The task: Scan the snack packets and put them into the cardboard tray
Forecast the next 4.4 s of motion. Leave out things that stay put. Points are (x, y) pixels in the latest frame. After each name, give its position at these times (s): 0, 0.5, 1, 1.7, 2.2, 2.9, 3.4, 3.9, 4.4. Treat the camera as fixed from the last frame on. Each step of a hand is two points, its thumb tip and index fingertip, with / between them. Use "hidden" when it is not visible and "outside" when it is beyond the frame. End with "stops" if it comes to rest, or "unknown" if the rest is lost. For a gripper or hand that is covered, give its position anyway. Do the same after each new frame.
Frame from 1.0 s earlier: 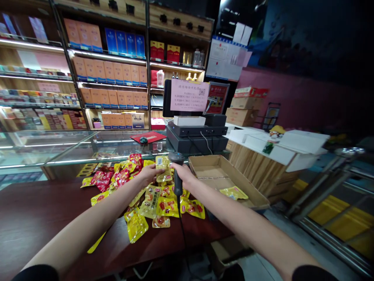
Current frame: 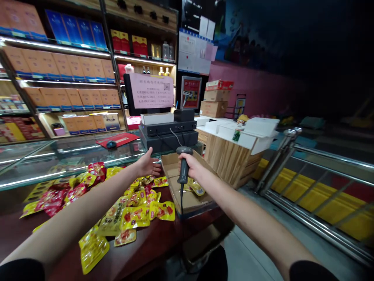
black handheld barcode scanner: (133, 182) (132, 183) (114, 193) (126, 187) (130, 183) (140, 178) (191, 158) (163, 175) (126, 198)
pale yellow snack packet: (166, 178) (185, 183) stops
pale yellow snack packet: hidden hidden (111, 193) (117, 176) (131, 168) (133, 169) (175, 157) (182, 165) (191, 174)
left hand: (152, 147)/(162, 160) (96, 168)/(104, 177) (94, 210)/(98, 196) (110, 181)/(111, 174) (123, 175)/(122, 166) (118, 164)/(126, 165) (157, 139)/(173, 150) (131, 146)/(146, 155) (88, 193)/(96, 203)

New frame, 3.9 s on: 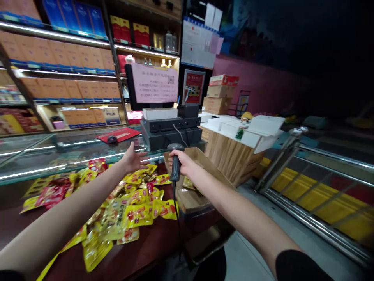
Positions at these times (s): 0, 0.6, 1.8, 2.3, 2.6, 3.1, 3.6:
black handheld barcode scanner: (167, 174) (128, 197) (138, 191) (137, 192) (142, 183) (187, 159) (160, 173)
pale yellow snack packet: (186, 163) (194, 172) stops
pale yellow snack packet with dark label: (115, 219) (115, 219) (125, 172) (125, 170) (144, 166) (172, 159) (182, 172)
left hand: (133, 142)/(149, 153) (89, 192)/(97, 201) (125, 167)/(123, 165) (125, 165)/(123, 165) unknown

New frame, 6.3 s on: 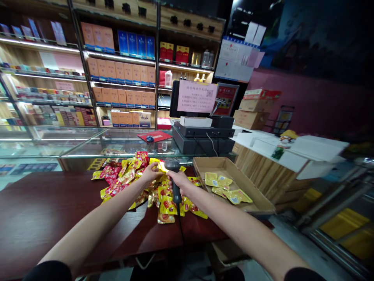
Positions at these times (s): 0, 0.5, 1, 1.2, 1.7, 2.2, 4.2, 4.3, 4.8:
black handheld barcode scanner: (175, 179) (201, 169) (224, 160) (216, 165) (188, 192) (188, 195) (175, 192) (175, 193) (175, 198)
small bright yellow snack packet: (157, 165) (178, 175) (206, 170) (206, 167) (206, 161) stops
yellow snack packet with red picture: (168, 205) (168, 205) (168, 205) (168, 205) (168, 205) (170, 204) (164, 171) (164, 172) (164, 176)
left hand: (166, 173)/(161, 164) (182, 160)/(184, 168) (201, 142)/(205, 153) (193, 148)/(197, 157) (165, 196)/(170, 204) (169, 199)/(169, 201) (168, 169)/(163, 171) (168, 170)/(163, 172) (167, 174)/(164, 174)

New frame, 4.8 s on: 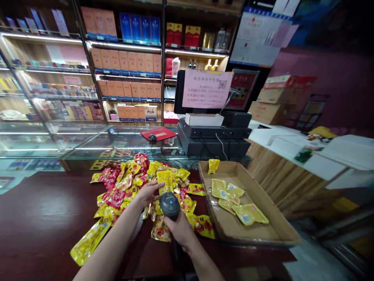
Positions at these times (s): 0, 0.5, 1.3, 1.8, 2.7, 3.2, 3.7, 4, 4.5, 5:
black handheld barcode scanner: (172, 217) (181, 213) (272, 203) (212, 206) (192, 208) (175, 201) (172, 196) (173, 192) (173, 192) (218, 202)
yellow snack packet with red picture: (165, 182) (166, 184) (238, 204) stops
bright yellow snack packet: hidden hidden hidden hidden (171, 200) (159, 191) (158, 182) (162, 184) (163, 186) (189, 188)
left hand: (166, 184)/(163, 184) (166, 185)/(165, 184) (221, 159)/(231, 174) (164, 174)/(172, 186) (165, 209)/(163, 196) (160, 197)/(160, 190) (157, 177)/(157, 180) (163, 177)/(162, 180) (163, 178)/(161, 182) (189, 169)/(195, 181)
right hand: (163, 217)/(166, 221) (171, 213)/(172, 209) (261, 194)/(257, 188) (204, 202)/(200, 194) (185, 202)/(185, 198) (169, 197)/(170, 192) (163, 193)/(164, 193) (165, 189)/(166, 193) (165, 190)/(166, 191) (210, 193)/(207, 189)

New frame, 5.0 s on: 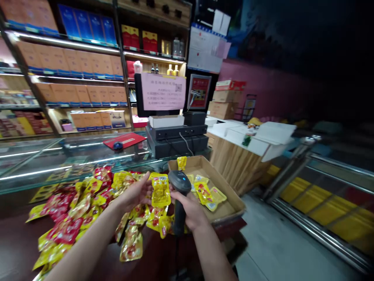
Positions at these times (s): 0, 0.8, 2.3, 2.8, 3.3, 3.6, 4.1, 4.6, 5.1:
black handheld barcode scanner: (180, 198) (176, 201) (144, 217) (144, 216) (144, 218) (145, 218) (161, 198) (215, 184) (203, 188)
bright yellow snack packet: (160, 190) (192, 202) stops
gold foil snack packet: hidden hidden (134, 184) (134, 191) (135, 194) (135, 195) (163, 187) (193, 179) (195, 185)
left hand: (151, 173)/(160, 183) (138, 174)/(145, 180) (136, 186)/(132, 181) (136, 188)/(133, 184) unknown
right hand: (172, 192)/(171, 188) (167, 197)/(167, 191) (134, 219)/(135, 221) (135, 217)/(136, 219) (135, 218)/(136, 222) (135, 217)/(136, 220) (153, 194)/(154, 191) (209, 177)/(208, 174) (198, 180)/(197, 178)

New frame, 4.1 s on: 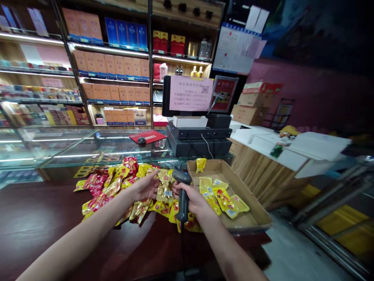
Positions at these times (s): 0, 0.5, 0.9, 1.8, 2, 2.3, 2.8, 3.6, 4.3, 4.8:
black handheld barcode scanner: (183, 193) (240, 189) (227, 191) (154, 214) (156, 215) (170, 207) (178, 194) (186, 192) (226, 174) (200, 180)
gold foil snack packet: (181, 185) (212, 181) (214, 188) (219, 203) stops
gold and red foil snack packet: (140, 211) hidden hidden (141, 202) (143, 204) (154, 199) (168, 183) (169, 182) (211, 171) (202, 175)
right hand: (176, 187)/(176, 185) (234, 180)/(232, 178) (221, 182)/(221, 180) (148, 210)/(149, 209) (149, 211)/(149, 209) (162, 206)/(162, 202) (169, 191)/(171, 195) (179, 184)/(179, 183) (218, 166)/(223, 169) (194, 173)/(195, 174)

